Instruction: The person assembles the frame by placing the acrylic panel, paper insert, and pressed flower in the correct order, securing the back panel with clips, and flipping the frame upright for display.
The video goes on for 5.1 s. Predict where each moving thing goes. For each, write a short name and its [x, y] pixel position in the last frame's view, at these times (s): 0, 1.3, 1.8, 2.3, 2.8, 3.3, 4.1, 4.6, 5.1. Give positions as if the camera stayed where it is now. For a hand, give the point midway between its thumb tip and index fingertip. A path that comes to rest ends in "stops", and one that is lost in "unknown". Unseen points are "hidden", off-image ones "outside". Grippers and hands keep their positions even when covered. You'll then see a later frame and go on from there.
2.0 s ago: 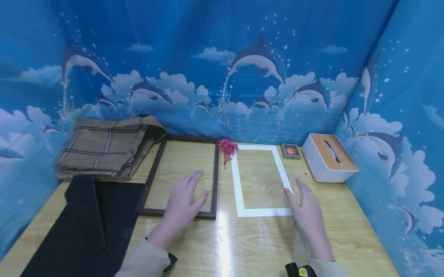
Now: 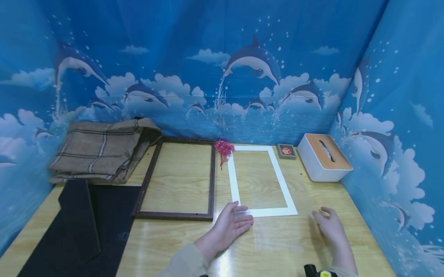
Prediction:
clear acrylic panel: [277, 202] [285, 180] [276, 171] [270, 168] [250, 168] [225, 176] [186, 173] [183, 173] [181, 173]
left hand: [242, 206] [245, 215] [241, 216] [234, 216] [214, 213] [185, 207] [148, 202] [144, 203] [141, 202]
right hand: [320, 208] [324, 198] [320, 192] [308, 189] [285, 184] [258, 182] [217, 174] [211, 172] [210, 174]

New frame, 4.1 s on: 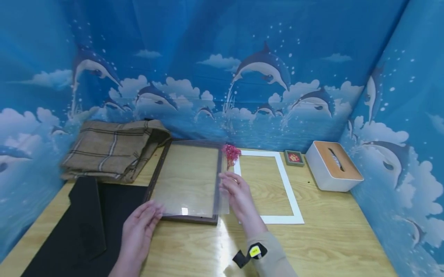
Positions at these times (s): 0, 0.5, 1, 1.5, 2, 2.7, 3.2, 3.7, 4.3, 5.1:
left hand: [154, 202] [150, 203] [147, 202] [148, 202] [149, 200] [151, 200] [152, 200] [150, 199] [136, 203] [134, 206]
right hand: [223, 177] [217, 175] [216, 177] [216, 177] [217, 175] [217, 174] [218, 174] [217, 174] [213, 175] [215, 180]

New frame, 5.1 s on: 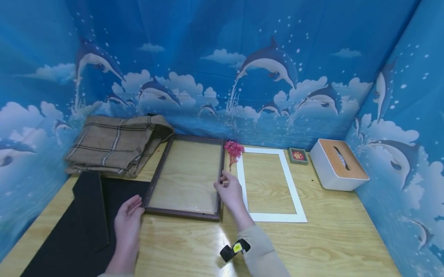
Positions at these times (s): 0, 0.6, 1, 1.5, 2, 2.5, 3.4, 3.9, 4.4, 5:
right hand: [218, 177] [218, 184] [215, 188] [210, 204] [211, 203] [216, 200] [217, 199] [220, 200] [246, 192] [293, 194]

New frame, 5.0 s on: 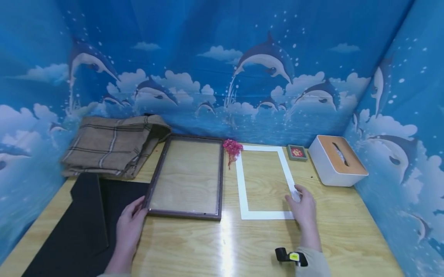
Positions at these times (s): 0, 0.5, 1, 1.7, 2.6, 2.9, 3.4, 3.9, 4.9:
white paper mat insert: [266, 181] [265, 181] [267, 182] [271, 183] [279, 165] [260, 156] [227, 156] [208, 166] [189, 169]
right hand: [292, 191] [298, 197] [301, 198] [305, 194] [313, 176] [295, 172] [258, 169] [237, 172] [218, 175]

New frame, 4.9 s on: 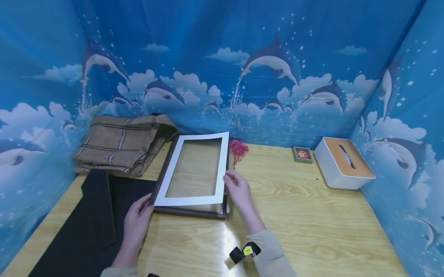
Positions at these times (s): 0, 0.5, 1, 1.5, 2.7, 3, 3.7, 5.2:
pink pressed flower sprig: [238, 151] [238, 151] [238, 151] [238, 151] [238, 151] [238, 151] [238, 150] [229, 148]
right hand: [223, 174] [222, 177] [222, 179] [222, 182] [222, 181] [233, 171] [233, 164] [228, 166]

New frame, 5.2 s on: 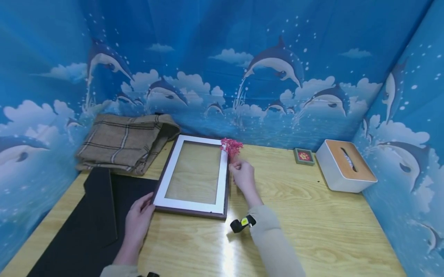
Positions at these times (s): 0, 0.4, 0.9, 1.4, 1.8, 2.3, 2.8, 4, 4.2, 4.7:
clear acrylic panel: [195, 172] [195, 172] [195, 172] [195, 172] [195, 172] [200, 173] [213, 174] [220, 174] stops
white paper mat insert: [195, 172] [195, 172] [195, 172] [195, 172] [195, 172] [200, 173] [213, 174] [220, 174] stops
pink pressed flower sprig: [231, 148] [208, 157] [203, 161] [203, 161] [203, 161] [206, 162] [220, 163] [226, 163] stops
dark brown picture frame: [195, 173] [195, 173] [195, 173] [195, 173] [195, 173] [200, 174] [213, 175] [220, 175] stops
left hand: [149, 199] [149, 199] [150, 199] [150, 199] [150, 199] [156, 200] [171, 199] [134, 194] [104, 199] [82, 209]
right hand: [230, 167] [209, 175] [201, 179] [203, 179] [219, 184] [228, 199] [242, 201] [205, 217] [180, 231] [137, 228]

